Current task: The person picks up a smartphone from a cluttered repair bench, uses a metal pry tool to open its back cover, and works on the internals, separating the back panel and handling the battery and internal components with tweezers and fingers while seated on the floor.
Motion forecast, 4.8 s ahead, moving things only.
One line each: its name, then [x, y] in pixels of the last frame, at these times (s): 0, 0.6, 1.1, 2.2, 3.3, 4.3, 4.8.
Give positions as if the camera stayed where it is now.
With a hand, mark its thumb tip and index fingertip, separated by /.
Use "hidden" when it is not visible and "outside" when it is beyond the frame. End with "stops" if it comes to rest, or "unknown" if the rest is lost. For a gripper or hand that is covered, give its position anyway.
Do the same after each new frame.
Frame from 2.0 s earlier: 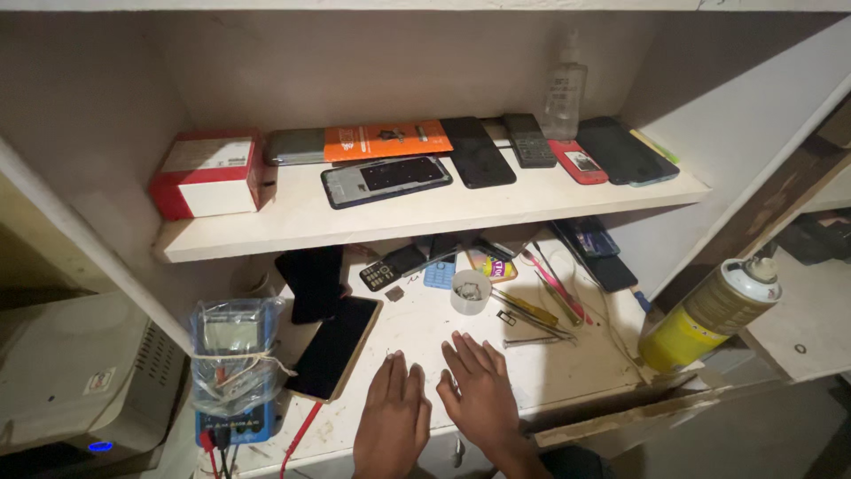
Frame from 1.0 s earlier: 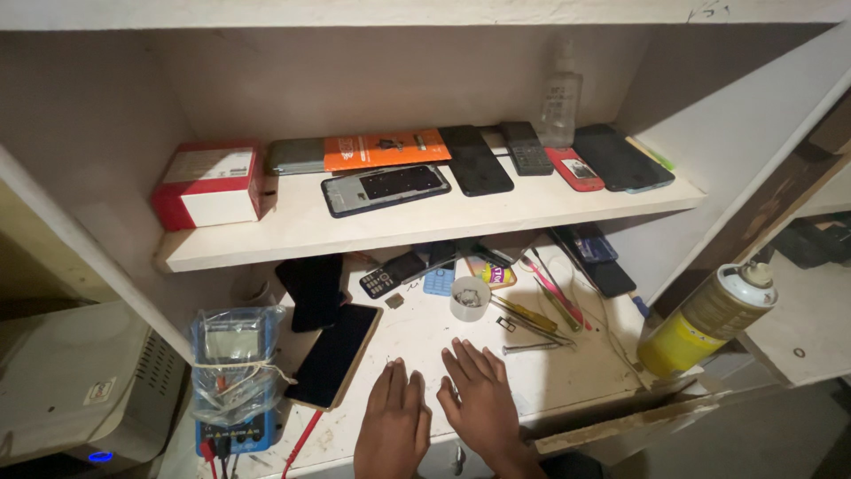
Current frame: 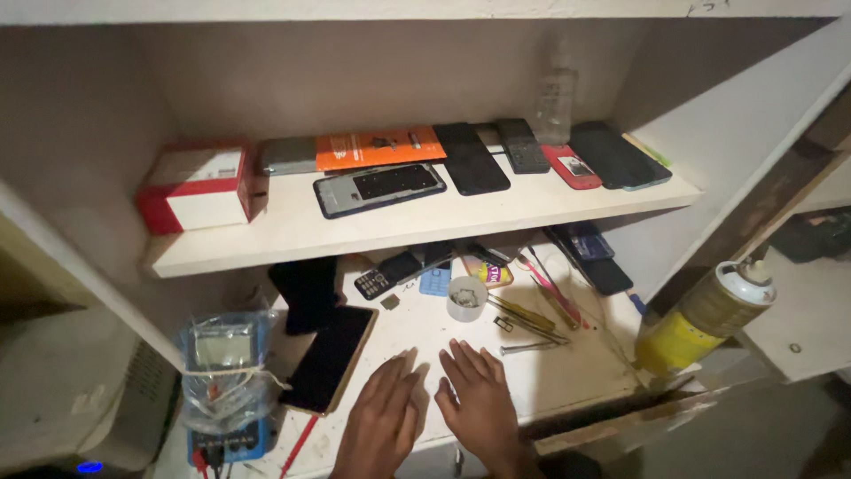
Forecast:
black smartphone: [310, 294] [315, 280] [332, 273] [433, 428] [434, 384] [418, 383] [429, 386]
left hand: [414, 400]/[419, 367] [355, 295]/[297, 263] [360, 284]/[322, 253] [403, 426]/[427, 410] [413, 382]/[426, 357] [432, 393]/[392, 358] [443, 406]/[401, 356]
right hand: [442, 382]/[443, 354] [436, 388]/[440, 359] [439, 386]/[440, 358] [427, 454]/[445, 393] [425, 416]/[443, 357] [453, 431]/[439, 393] [452, 423]/[447, 404]

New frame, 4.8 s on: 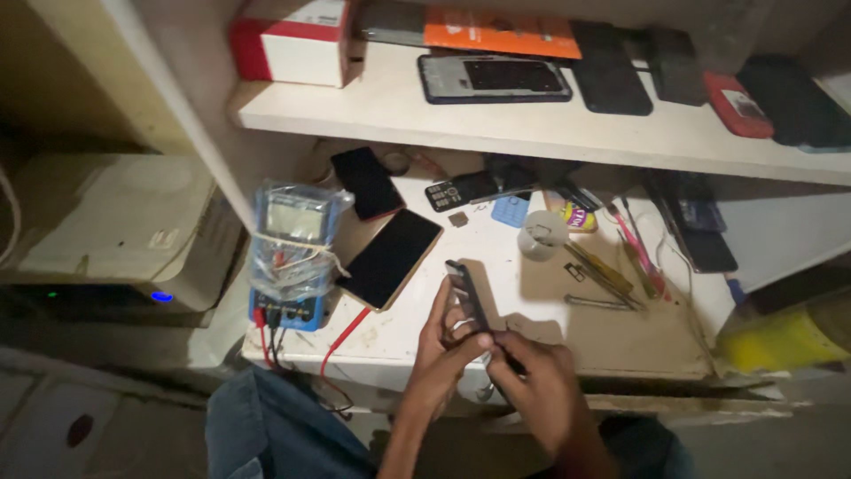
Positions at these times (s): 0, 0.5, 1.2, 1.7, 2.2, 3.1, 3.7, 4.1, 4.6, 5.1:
black smartphone: [476, 317] [518, 329] [479, 329] [449, 330] [440, 333] [452, 335] [456, 336] [484, 341] [525, 325] [526, 295]
curved metal tweezers: [602, 283] [602, 283] [602, 283] [602, 283] [566, 292] [579, 288] stops
straight metal tweezers: [593, 270] [593, 270] [593, 270] [593, 270] [593, 270] [580, 258] [581, 258] stops
silver precision screwdriver: [598, 303] [598, 303] [598, 303] [598, 303] [566, 303] [583, 308] stops
left hand: [485, 339]/[451, 280] [507, 320]/[496, 266] [485, 338]/[475, 288] [423, 316]/[463, 298] [418, 319]/[453, 304] [429, 320]/[462, 300] [438, 320]/[471, 302] [476, 327]/[474, 301] [508, 323]/[511, 300] [497, 312]/[500, 301]
right hand: [492, 357]/[491, 338] [565, 329]/[540, 328] [547, 333]/[536, 325] [604, 307]/[611, 295] [560, 324]/[566, 302] [600, 287]/[595, 281] [593, 282]/[594, 279] [524, 346]/[512, 351] [559, 331]/[535, 311] [568, 280]/[537, 282]

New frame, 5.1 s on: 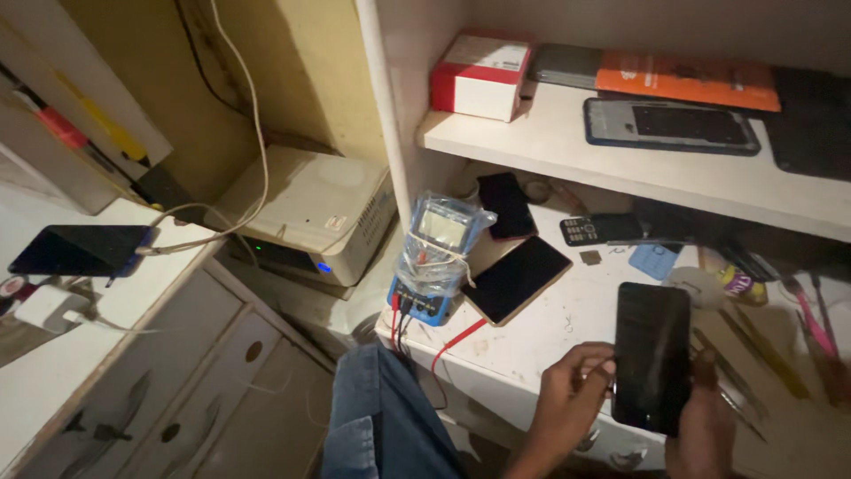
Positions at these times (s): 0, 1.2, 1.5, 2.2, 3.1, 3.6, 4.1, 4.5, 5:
black smartphone: [652, 357] [559, 358] [475, 359] [466, 355] [469, 347] [474, 348] [467, 343] [469, 345] [474, 354]
curved metal tweezers: [726, 367] [726, 367] [728, 372] hidden [674, 332] stops
straight metal tweezers: [742, 335] [742, 335] [742, 335] [742, 335] [742, 335] [742, 335] [723, 343] stops
silver precision screwdriver: [735, 410] [735, 410] [731, 374] hidden [585, 353] stops
yellow screwdriver: [774, 359] [774, 359] [774, 359] [774, 359] [774, 359] [774, 359] [754, 348] [766, 353] [766, 353]
small round white cup of screws: [694, 287] [694, 287] [694, 287] [694, 287] [599, 269] [596, 259] stops
left hand: [612, 364]/[618, 354] [526, 352]/[570, 343] [430, 347]/[490, 330] [421, 347]/[490, 333] [427, 336]/[483, 316] [434, 333]/[490, 317] [423, 325]/[481, 310] [426, 329]/[483, 319] [426, 336]/[483, 326]
right hand: [710, 355]/[669, 347] [710, 411]/[749, 385] [703, 400]/[723, 392] [783, 404]/[795, 400] [563, 287]/[607, 272] [716, 354]/[737, 353] [700, 365]/[726, 356] [675, 383]/[729, 356] [625, 371]/[636, 352]

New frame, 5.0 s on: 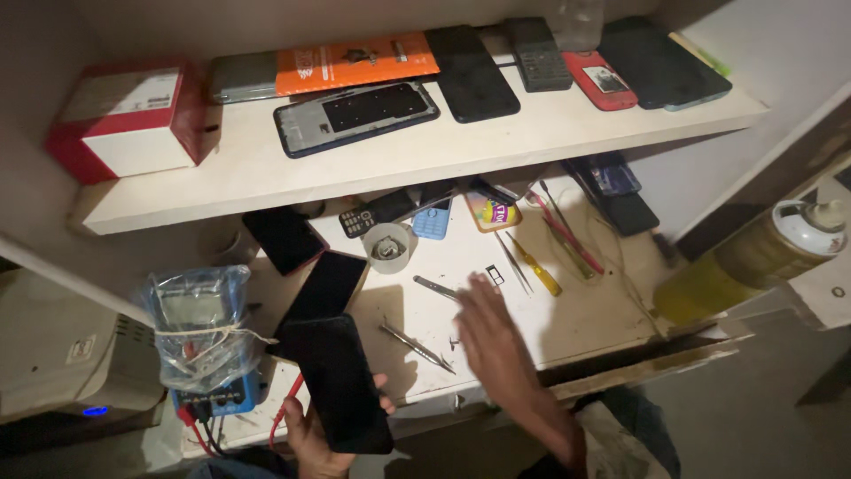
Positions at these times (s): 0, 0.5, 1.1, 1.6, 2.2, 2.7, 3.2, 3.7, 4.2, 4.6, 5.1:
black smartphone: [339, 383] [340, 371] [352, 364] [413, 356] [449, 343] [451, 345] [455, 344] [458, 349] [459, 351] [459, 349] [433, 348]
curved metal tweezers: [440, 289] [440, 289] [443, 291] [542, 317] [500, 387] [493, 381] [507, 362] [511, 339] [523, 343] [521, 349] [506, 353]
straight metal tweezers: [513, 262] [512, 258] [496, 263] stops
left hand: [278, 401]/[337, 350] [264, 399]/[345, 342] [275, 382]/[361, 333] [396, 343]/[423, 321] [451, 370]/[453, 323] [453, 372]/[454, 323] [459, 376]/[460, 326] [467, 385]/[468, 335] [468, 387]/[470, 335] [466, 384]/[468, 335] [432, 348]/[436, 317]
right hand: [464, 321]/[464, 300] [519, 280]/[527, 277] [451, 309]/[459, 299] [529, 327]/[525, 314] [495, 372]/[502, 359] [492, 370]/[496, 354] [519, 349]/[509, 342] [529, 337]/[519, 330] [526, 343]/[517, 335] [523, 345]/[510, 335] [529, 335]/[513, 328]

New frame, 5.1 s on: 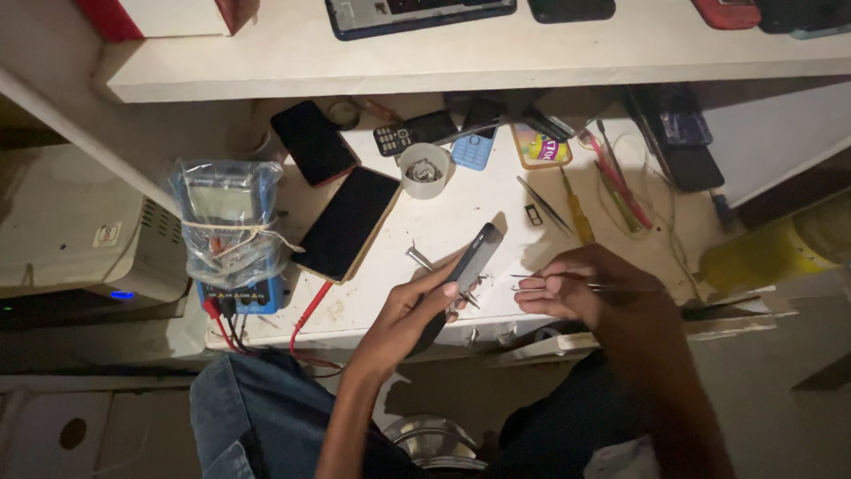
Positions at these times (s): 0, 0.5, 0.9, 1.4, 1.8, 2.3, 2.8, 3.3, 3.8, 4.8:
black smartphone: [455, 283] [463, 278] [468, 277] [476, 278] [476, 280] [473, 273] [459, 283] [467, 295] [507, 329] [493, 330]
curved metal tweezers: [585, 285] [539, 271] [546, 257] [550, 243] [554, 236] [559, 236] [566, 271] [538, 250] stops
left hand: [456, 284]/[462, 254] [465, 290]/[473, 256] [469, 296]/[477, 265] [476, 299]/[483, 267] [477, 301]/[485, 265] [470, 292]/[478, 261] [459, 285]/[467, 252] [435, 267]/[470, 262] [463, 276]/[463, 261] [450, 277]/[451, 285]
right hand: [563, 283]/[546, 274] [523, 275]/[512, 265] [529, 263]/[524, 257] [525, 251]/[517, 252] [526, 257]/[521, 257] [556, 223]/[550, 237] [555, 265]/[559, 247] [560, 270]/[559, 242] [576, 321]/[504, 295] [533, 328]/[488, 316]

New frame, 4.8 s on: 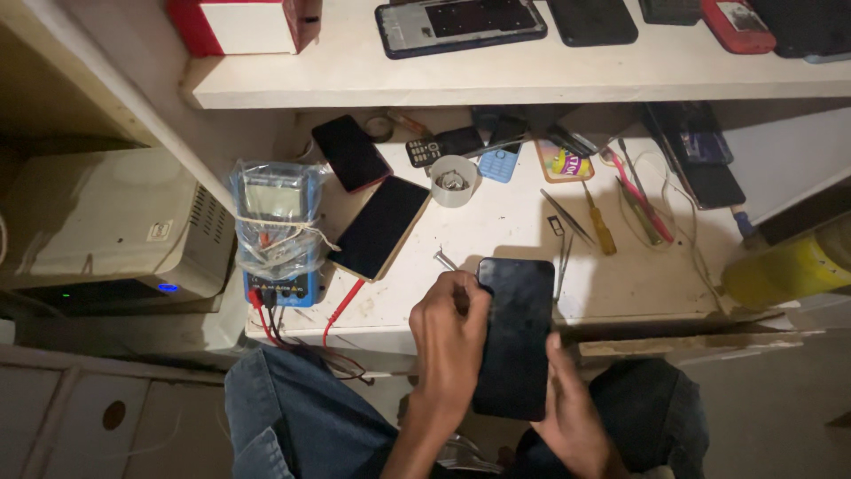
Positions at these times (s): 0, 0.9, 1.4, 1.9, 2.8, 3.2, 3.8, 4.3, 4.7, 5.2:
black smartphone: [512, 338] [545, 334] [535, 339] [534, 340] [524, 343] [524, 343] [522, 349] [498, 361] [465, 347] [456, 339]
SIM card tray: hidden [401, 257] [368, 259] [367, 260] [324, 309] [338, 292] [435, 222] stops
left hand: [474, 280]/[475, 289] [379, 267]/[380, 274] [354, 272]/[351, 274] [352, 271]/[353, 275] [307, 320]/[307, 329] [319, 308]/[321, 314] [427, 220]/[414, 220] [461, 328]/[480, 320] [426, 328]/[444, 319] [410, 316]/[453, 304]
right hand: [552, 337]/[507, 325] [578, 327]/[524, 310] [566, 332]/[514, 312] [564, 332]/[517, 312] [555, 333]/[507, 317] [554, 334]/[505, 321] [551, 343]/[501, 332] [543, 342]/[498, 338] [536, 307]/[515, 326] [603, 240]/[600, 257]

